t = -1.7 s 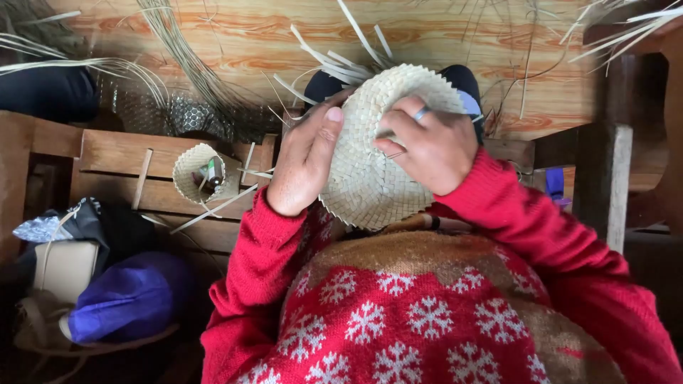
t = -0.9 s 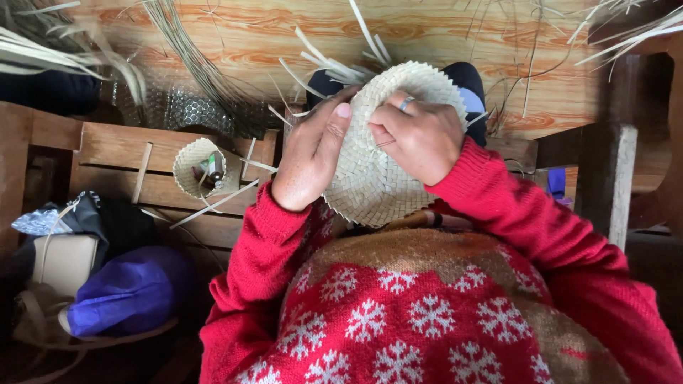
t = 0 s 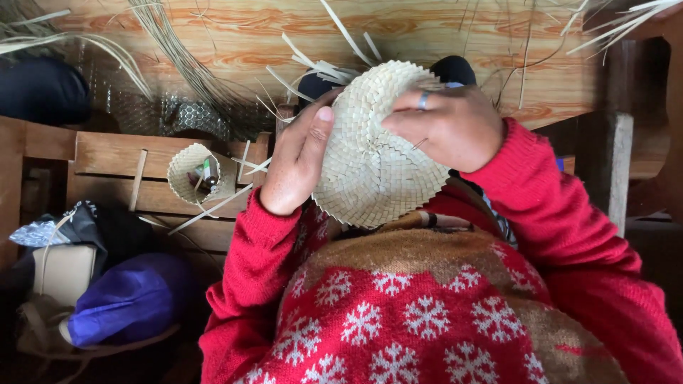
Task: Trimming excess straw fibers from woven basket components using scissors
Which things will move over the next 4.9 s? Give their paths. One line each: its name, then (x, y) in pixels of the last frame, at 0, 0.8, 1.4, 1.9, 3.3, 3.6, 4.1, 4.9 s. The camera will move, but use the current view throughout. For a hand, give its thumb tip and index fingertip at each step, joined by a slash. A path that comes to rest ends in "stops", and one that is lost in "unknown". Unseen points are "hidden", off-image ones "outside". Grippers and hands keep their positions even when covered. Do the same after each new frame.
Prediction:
lavender-handled weaving tool: hidden hidden (497, 126) (488, 135) (486, 131) (486, 125) (480, 109) (478, 100)
left hand: (326, 106)/(345, 88) (325, 102)/(345, 86) (325, 106)/(346, 90) (327, 109)/(343, 88) (330, 109)/(345, 89) (335, 108)/(348, 88) (351, 106)/(360, 80) (356, 106)/(360, 79)
right hand: (396, 116)/(397, 128) (388, 115)/(384, 112) (422, 127)/(386, 132) (418, 133)/(381, 134) (419, 138)/(395, 140) (416, 133)/(396, 138) (413, 135)/(415, 150) (410, 122)/(403, 139)

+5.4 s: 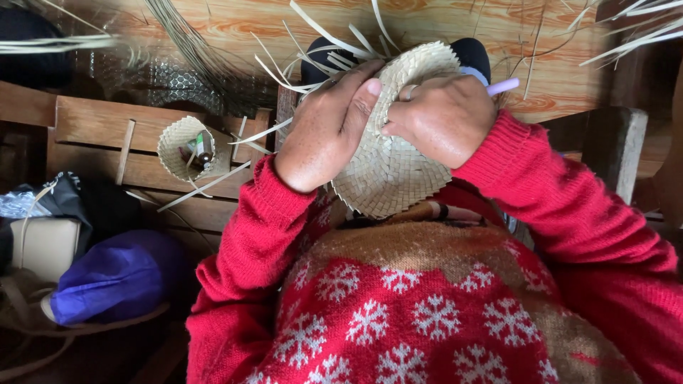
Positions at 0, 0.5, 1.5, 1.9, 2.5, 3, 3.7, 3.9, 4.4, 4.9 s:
large woven straw basket with loose fibers: (392, 132) (392, 130) (398, 129) (398, 130) (404, 128) (404, 123) (405, 123) (409, 121) (398, 122) (395, 126)
lavender-handled weaving tool: (498, 87) (508, 89) (487, 100) (480, 104) hidden hidden hidden hidden hidden (501, 117)
left hand: (375, 87)/(380, 58) (371, 85)/(379, 58) (367, 85)/(376, 61) (368, 84)/(379, 61) (362, 89)/(372, 61) (355, 72)/(369, 58) (341, 80)/(364, 61) (338, 84)/(355, 55) (288, 85)/(350, 67) (313, 86)/(368, 78)
right hand: (386, 127)/(411, 124) (401, 100)/(401, 110) (417, 113)/(417, 105) (404, 112)/(389, 121) (493, 32)/(483, 36) (444, 124)/(438, 119) (503, 82)/(479, 96) (497, 53)/(529, 15) (453, 78)/(484, 38) (402, 115)/(412, 126)

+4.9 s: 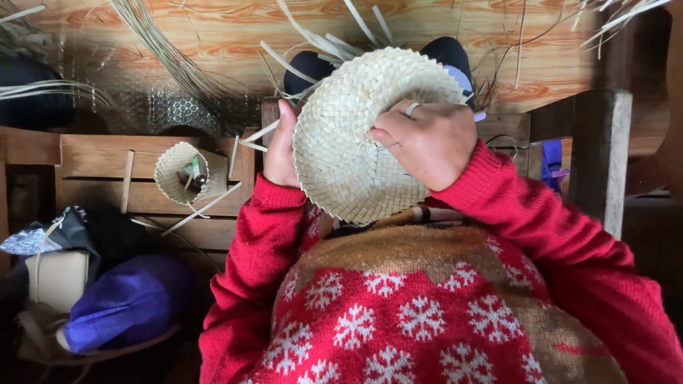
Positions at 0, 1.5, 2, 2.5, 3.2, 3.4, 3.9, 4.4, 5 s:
large woven straw basket with loose fibers: (374, 137) (301, 86) (350, 98) (352, 88) (395, 92) (393, 93) (388, 85) (380, 87) (382, 83)
lavender-handled weaving tool: (477, 117) (491, 163) (474, 163) (458, 163) hidden hidden hidden hidden hidden
black-handled scissors: hidden hidden hidden hidden hidden (538, 200) (448, 37) (434, 50) (427, 59)
small woven straw cup: (189, 174) (189, 174) (189, 174) (189, 174) (189, 174) (189, 174) (189, 174) (172, 167) (134, 178)
left hand: (290, 107)/(342, 93) (246, 56)/(254, 35) (320, 85)/(321, 61) (333, 79)/(323, 53) (361, 102)/(358, 65) (325, 127)/(309, 87) (265, 174)/(267, 158) (172, 194)/(175, 186) (199, 212)/(190, 199)
right hand: (379, 125)/(391, 135) (511, 120)/(495, 137) (489, 134)/(491, 126) (513, 191)/(518, 180) (506, 223)/(507, 217) (538, 217)/(541, 191) (423, 67)/(443, 40) (416, 73)/(433, 43) (413, 75)/(424, 49)

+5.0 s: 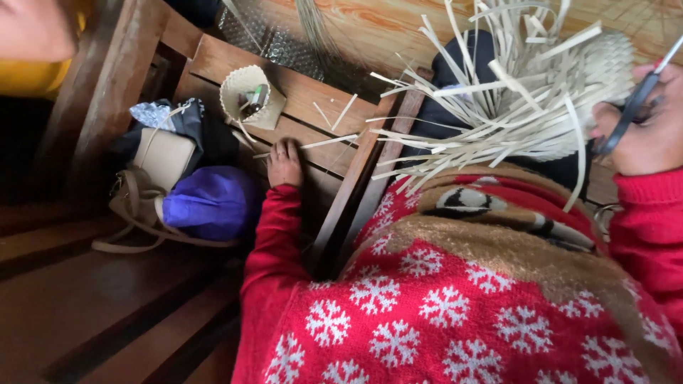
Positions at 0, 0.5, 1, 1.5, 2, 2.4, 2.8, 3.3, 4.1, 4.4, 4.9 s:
large woven straw basket with loose fibers: (560, 96) (562, 100) (538, 93) (543, 93) (564, 75) (567, 86) (588, 96) (624, 76) (562, 89) (569, 95) (568, 93)
black-handled scissors: (644, 87) (644, 91) (618, 95) (617, 100) (620, 109) (570, 163) outside (627, 144) (595, 121) (614, 163) (616, 181)
long pale straw strip: (312, 145) (298, 103) (308, 113) (294, 132) (280, 151) stops
left hand: (292, 152)/(289, 137) (279, 142)/(278, 134) (299, 130)/(294, 112) (271, 142)/(257, 136) (496, 147)/(530, 136) (576, 102)/(586, 84) (569, 126)/(563, 113) (598, 114)/(608, 107) (557, 122)/(555, 120) (557, 133)/(559, 133) (550, 136)/(551, 135)
right hand: (603, 100)/(636, 77) (600, 107)/(637, 83) (571, 121)/(607, 89) (574, 120)/(606, 94) (580, 121)/(620, 98) (554, 146)/(570, 133) (641, 121)/outside (613, 130)/(636, 121) (561, 141)/(592, 114) (589, 192)/(603, 146) (614, 219)/(585, 201)

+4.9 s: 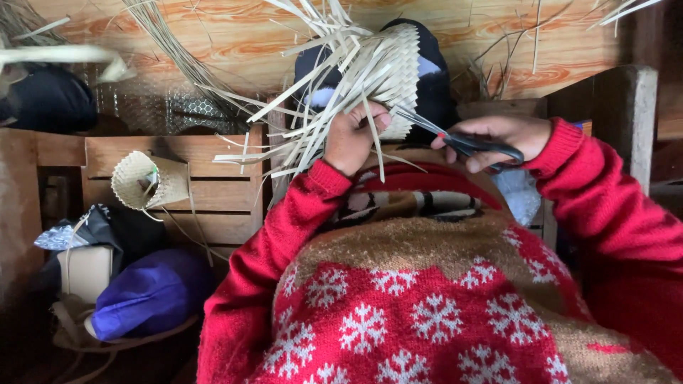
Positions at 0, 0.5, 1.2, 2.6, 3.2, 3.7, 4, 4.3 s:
large woven straw basket with loose fibers: (382, 77) (382, 78) (380, 78) (399, 80) (385, 69) (381, 73) (379, 75) (369, 80)
black-handled scissors: (450, 138) (425, 130) (419, 127) (498, 131) (426, 82) (419, 90) (415, 91) (407, 93)
left hand: (389, 118)/(389, 117) (389, 120)/(388, 119) (387, 120)/(388, 118) (366, 104)/(365, 96) (405, 105)/(416, 110) (384, 103)/(381, 111) (389, 111)/(387, 115) (373, 105)/(373, 109)
right hand: (460, 173)/(440, 163) (437, 159)/(425, 152) (434, 150)/(417, 146) (505, 162)/(481, 144) (404, 109)/(418, 88) (400, 116)/(408, 87) (399, 118)/(405, 89) (401, 128)/(406, 97)

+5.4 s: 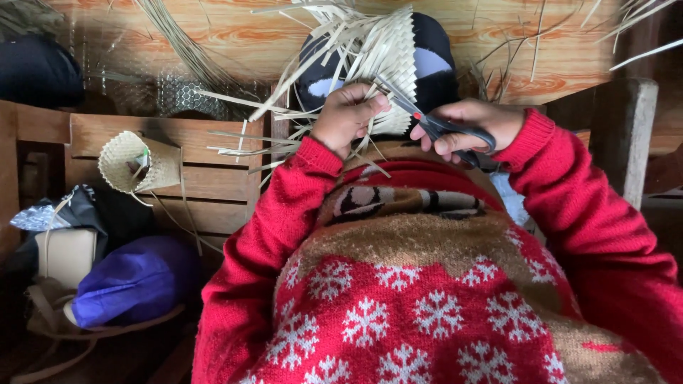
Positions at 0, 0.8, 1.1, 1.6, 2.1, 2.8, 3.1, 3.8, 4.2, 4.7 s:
large woven straw basket with loose fibers: (382, 66) (397, 70) (393, 64) (402, 66) (393, 64) (394, 65) (393, 65) (394, 68) (406, 70) (403, 73)
black-handled scissors: (427, 121) (452, 132) (459, 141) (457, 139) (449, 131) (438, 126) (431, 123) (426, 122) (480, 138) (444, 118)
left hand: (386, 99)/(384, 103) (387, 98)/(389, 103) (388, 92)/(392, 94) (393, 99)/(399, 103) (391, 101)/(394, 96) (393, 106)/(392, 106) (392, 110)/(394, 112) (393, 113)/(397, 110) (391, 104)/(382, 100) (399, 123)/(396, 119)
right hand: (432, 151)/(422, 145) (465, 159)/(450, 153) (476, 164)/(455, 159) (471, 159)/(449, 158) (464, 162)/(444, 149) (451, 156)/(434, 149) (440, 152)/(428, 148) (431, 150)/(428, 150) (493, 170)/(468, 155) (441, 156)/(433, 132)

